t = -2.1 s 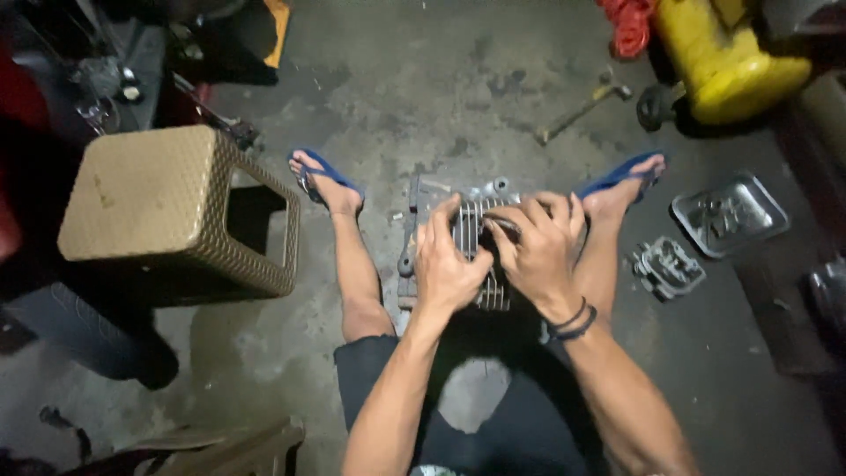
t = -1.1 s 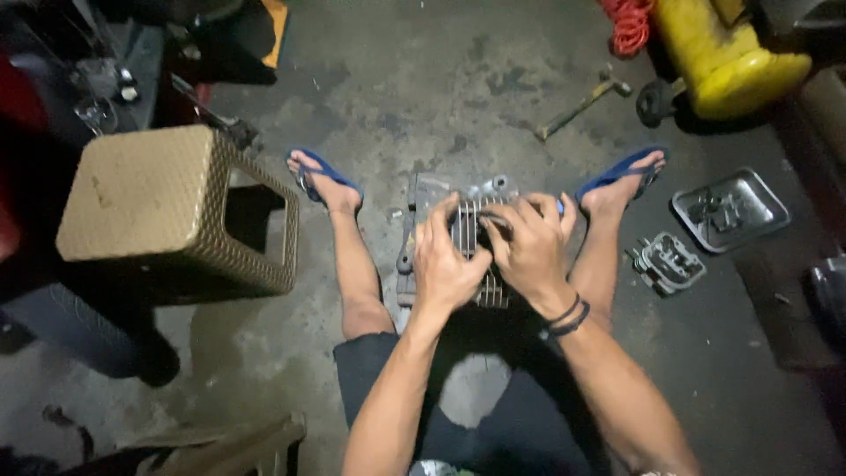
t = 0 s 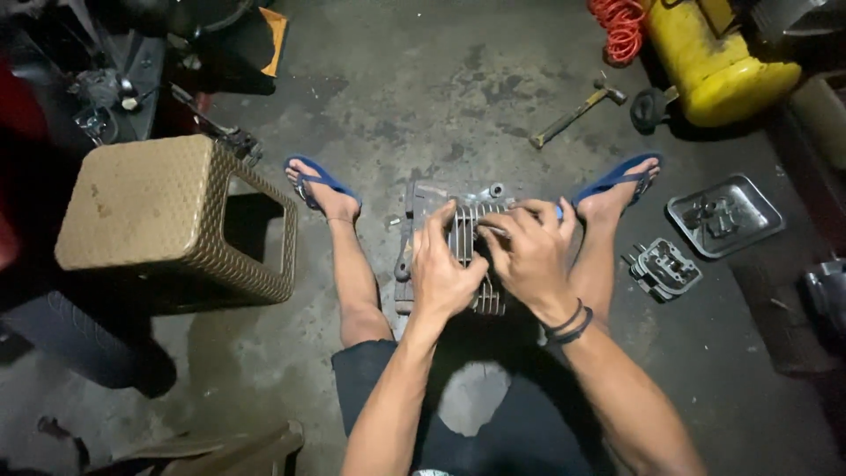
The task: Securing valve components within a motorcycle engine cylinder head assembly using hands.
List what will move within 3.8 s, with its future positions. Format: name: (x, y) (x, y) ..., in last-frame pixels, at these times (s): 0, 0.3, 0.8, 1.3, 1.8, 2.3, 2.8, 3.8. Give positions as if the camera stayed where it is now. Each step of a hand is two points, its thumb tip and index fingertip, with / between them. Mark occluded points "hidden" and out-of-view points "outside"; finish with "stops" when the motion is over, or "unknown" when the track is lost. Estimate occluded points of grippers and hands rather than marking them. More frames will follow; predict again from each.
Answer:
finned metal cylinder head: (477, 257) (476, 259) (476, 257) (475, 246) (473, 240) stops
small metal rod tool: (493, 229) (496, 229) (496, 228) (489, 240) (477, 234) (472, 228) (464, 222) hidden
left hand: (478, 261)/(455, 205) (478, 262)/(454, 208) (478, 261)/(454, 208) (476, 250)/(449, 196) (455, 221)/(449, 193) (449, 195)/(440, 189) stops
right hand: (483, 228)/(482, 222) (486, 228)/(485, 220) (486, 230)/(487, 221) (476, 241)/(477, 233) (476, 242)/(479, 232) (468, 233)/(480, 232) (465, 224)/(480, 229) (470, 224)/(481, 225)

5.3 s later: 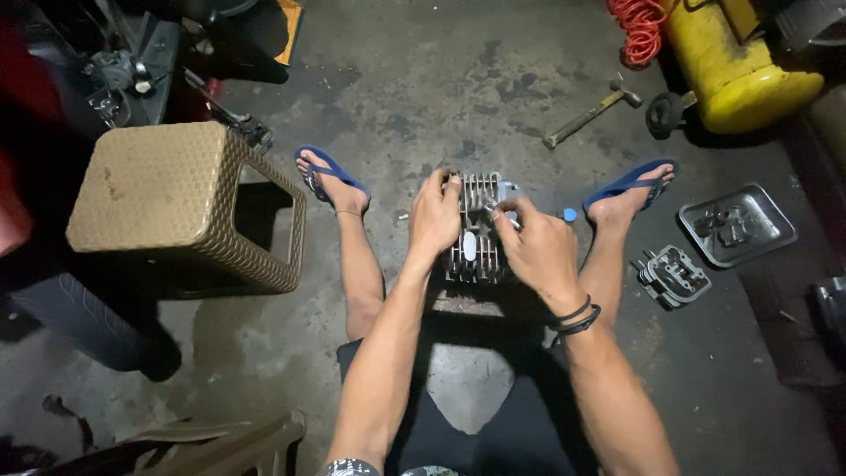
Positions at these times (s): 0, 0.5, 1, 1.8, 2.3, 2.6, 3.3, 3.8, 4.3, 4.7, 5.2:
right hand: (501, 218)/(505, 212) (487, 197)/(494, 193) (485, 202)/(493, 206) (488, 211)/(493, 213) (490, 214)/(502, 221) (489, 209)/(499, 224) (485, 210)/(495, 213) (483, 216)/(495, 224) (484, 214)/(497, 215) (488, 214)/(497, 214) (486, 220)/(499, 223)

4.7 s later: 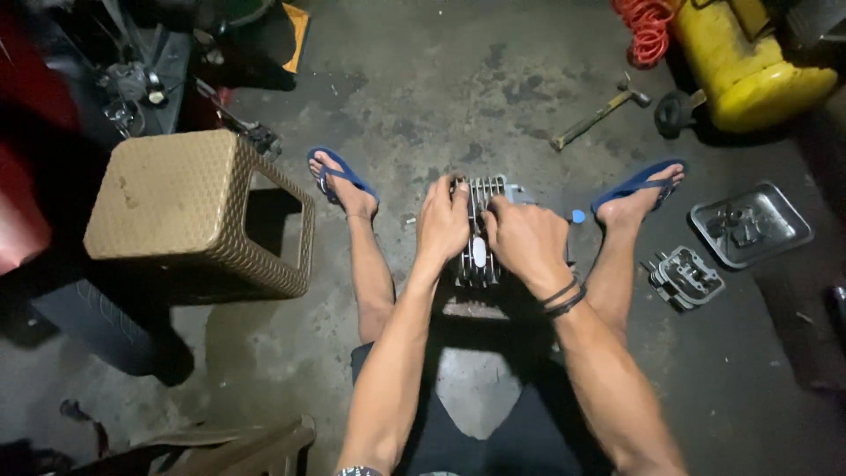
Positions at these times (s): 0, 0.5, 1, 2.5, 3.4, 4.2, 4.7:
right hand: (493, 215)/(503, 216) (491, 222)/(505, 224) (493, 197)/(501, 193) (502, 189)/(501, 188) (499, 198)/(499, 196) (505, 194)/(505, 189) (498, 211)/(500, 210)

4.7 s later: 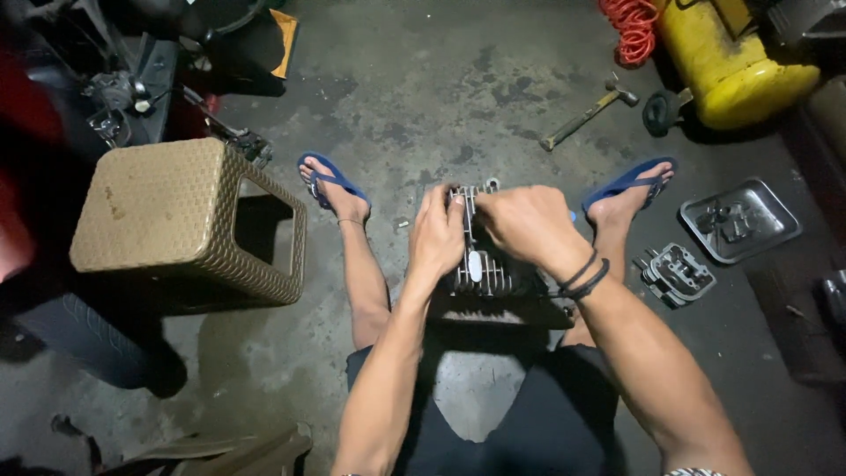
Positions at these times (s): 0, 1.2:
left hand: (458, 200)/(455, 188) (448, 186)/(454, 187)

